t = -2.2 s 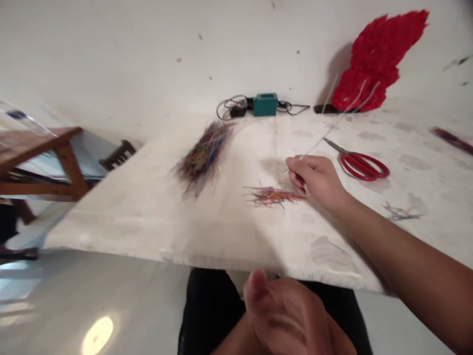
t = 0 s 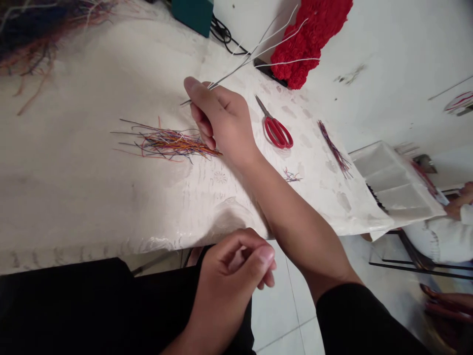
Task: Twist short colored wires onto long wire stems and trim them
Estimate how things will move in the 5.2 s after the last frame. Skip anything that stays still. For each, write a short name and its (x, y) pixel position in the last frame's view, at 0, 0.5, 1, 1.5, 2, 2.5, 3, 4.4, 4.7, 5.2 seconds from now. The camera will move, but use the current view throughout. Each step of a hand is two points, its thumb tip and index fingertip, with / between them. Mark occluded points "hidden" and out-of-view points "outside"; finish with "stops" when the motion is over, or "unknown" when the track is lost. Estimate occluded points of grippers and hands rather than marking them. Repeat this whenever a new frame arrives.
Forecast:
bunch of long white wire stems: (245, 63) (244, 64) (243, 66) (241, 67) (240, 62) (237, 58) (238, 54) (238, 52) (238, 53) (235, 52)
left hand: (269, 245)/(269, 264) (253, 250)/(267, 258) (249, 249)/(267, 266) (252, 248)/(260, 278) (241, 242)/(234, 277) (236, 241)/(243, 282) (236, 241)/(246, 279) (240, 274)/(255, 319) (29, 124)/(74, 124) (112, 146)/(128, 139)
right hand: (175, 46)/(207, 121) (175, 50)/(207, 122) (173, 49)/(206, 123) (167, 60)/(207, 123) (182, 54)/(202, 125) (179, 72)/(201, 126) (177, 72)/(199, 127) (177, 81)/(195, 130) (177, 84)/(195, 131) (176, 88)/(193, 134)

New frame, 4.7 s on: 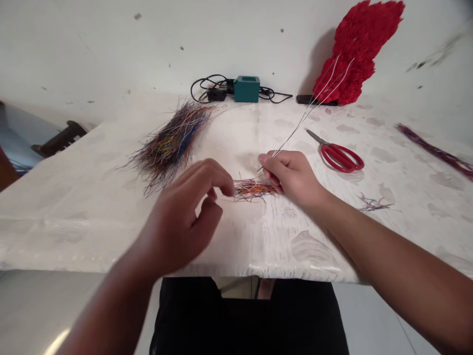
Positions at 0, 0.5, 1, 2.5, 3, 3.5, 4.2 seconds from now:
bunch of long white wire stems: (299, 126) (296, 127) (296, 128) (313, 122) (320, 118) (333, 112) (361, 112)
left hand: (213, 201)/(231, 200) (226, 198)/(232, 192) (228, 199)/(233, 203) (175, 173)/(182, 166) (189, 167)/(192, 168) (194, 166)/(194, 169) (249, 173)/(254, 181)
right hand: (259, 156)/(271, 181) (259, 158)/(270, 183) (258, 158)/(270, 184) (255, 164)/(275, 193) (254, 163)/(275, 193) (261, 157)/(278, 185) (285, 133)/(286, 162)

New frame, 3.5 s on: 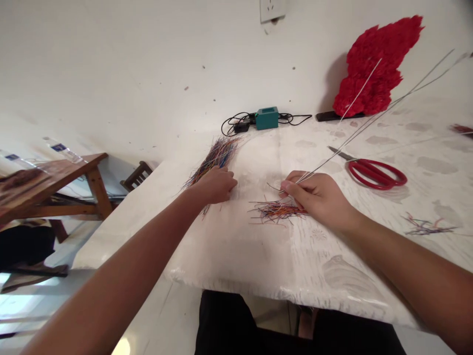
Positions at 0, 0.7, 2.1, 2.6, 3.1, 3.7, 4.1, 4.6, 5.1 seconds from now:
bunch of long white wire stems: (344, 143) (380, 135) (355, 140) (350, 141) (319, 155) (317, 159) stops
left hand: (228, 190)/(228, 193) (275, 196)/(281, 202) unknown
right hand: (283, 184)/(302, 208) (305, 159)/(310, 184) (291, 172)/(304, 201) (288, 175)/(300, 203) (277, 194)/(281, 213) (275, 196)/(278, 214) stops

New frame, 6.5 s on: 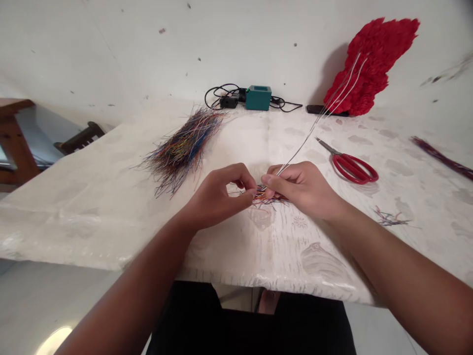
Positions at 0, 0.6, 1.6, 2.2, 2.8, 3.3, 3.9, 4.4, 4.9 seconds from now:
bunch of long white wire stems: (310, 134) (308, 133) (314, 132) (321, 132) (312, 134) (307, 137) (305, 138) (306, 137) (308, 136)
left hand: (252, 192)/(252, 194) (255, 195)/(255, 197) (247, 188)/(248, 190) (247, 184)/(257, 186) (242, 203)/(264, 194) (231, 219)/(268, 185) (230, 218)/(268, 185) (125, 194)/(258, 188) unknown
right hand: (262, 180)/(265, 199) (260, 186)/(265, 203) (269, 172)/(275, 192) (282, 157)/(286, 180) (278, 161)/(283, 184) (276, 163)/(280, 186) (275, 164)/(278, 186) (271, 167)/(276, 188) (274, 168)/(277, 190)

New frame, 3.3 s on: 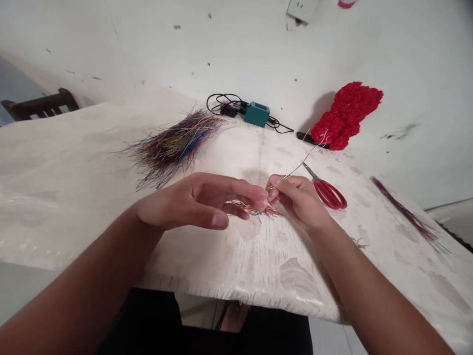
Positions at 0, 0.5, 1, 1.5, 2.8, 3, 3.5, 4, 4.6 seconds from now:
left hand: (230, 226)/(266, 198) (229, 226)/(267, 198) (142, 187)/(258, 200) unknown
right hand: (272, 179)/(272, 201) (272, 179)/(270, 200) (267, 182)/(268, 202) (269, 183)/(267, 204) (268, 181)/(266, 203) (268, 181)/(267, 202) (267, 182)/(266, 204) (260, 191)/(259, 212) (257, 189)/(256, 209)

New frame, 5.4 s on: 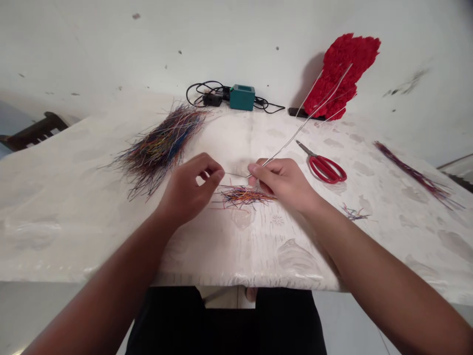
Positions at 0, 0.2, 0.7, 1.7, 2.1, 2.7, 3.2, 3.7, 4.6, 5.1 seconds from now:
bunch of long white wire stems: (294, 136) (314, 130) (309, 127) (283, 132) (282, 134) (279, 132) (286, 131) (290, 131) (286, 131) (299, 126)
single short dark wire: (236, 176) (231, 167) (235, 186) hidden hidden hidden hidden hidden hidden hidden
left hand: (221, 173)/(222, 178) (217, 167)/(216, 172) (229, 182)/(233, 179) (245, 211)/(248, 189) (250, 205)/(248, 190) (248, 207)/(249, 191) (245, 197)/(248, 199) (239, 186)/(252, 176) (251, 203)/(253, 189) (251, 203)/(250, 199)
right hand: (249, 164)/(252, 185) (264, 147)/(263, 171) (264, 155)/(265, 174) (253, 175)/(259, 192) (250, 177)/(257, 194) (253, 176)/(263, 192) (256, 171)/(265, 188) (258, 169)/(267, 186) (253, 171)/(255, 189) (260, 162)/(259, 182)

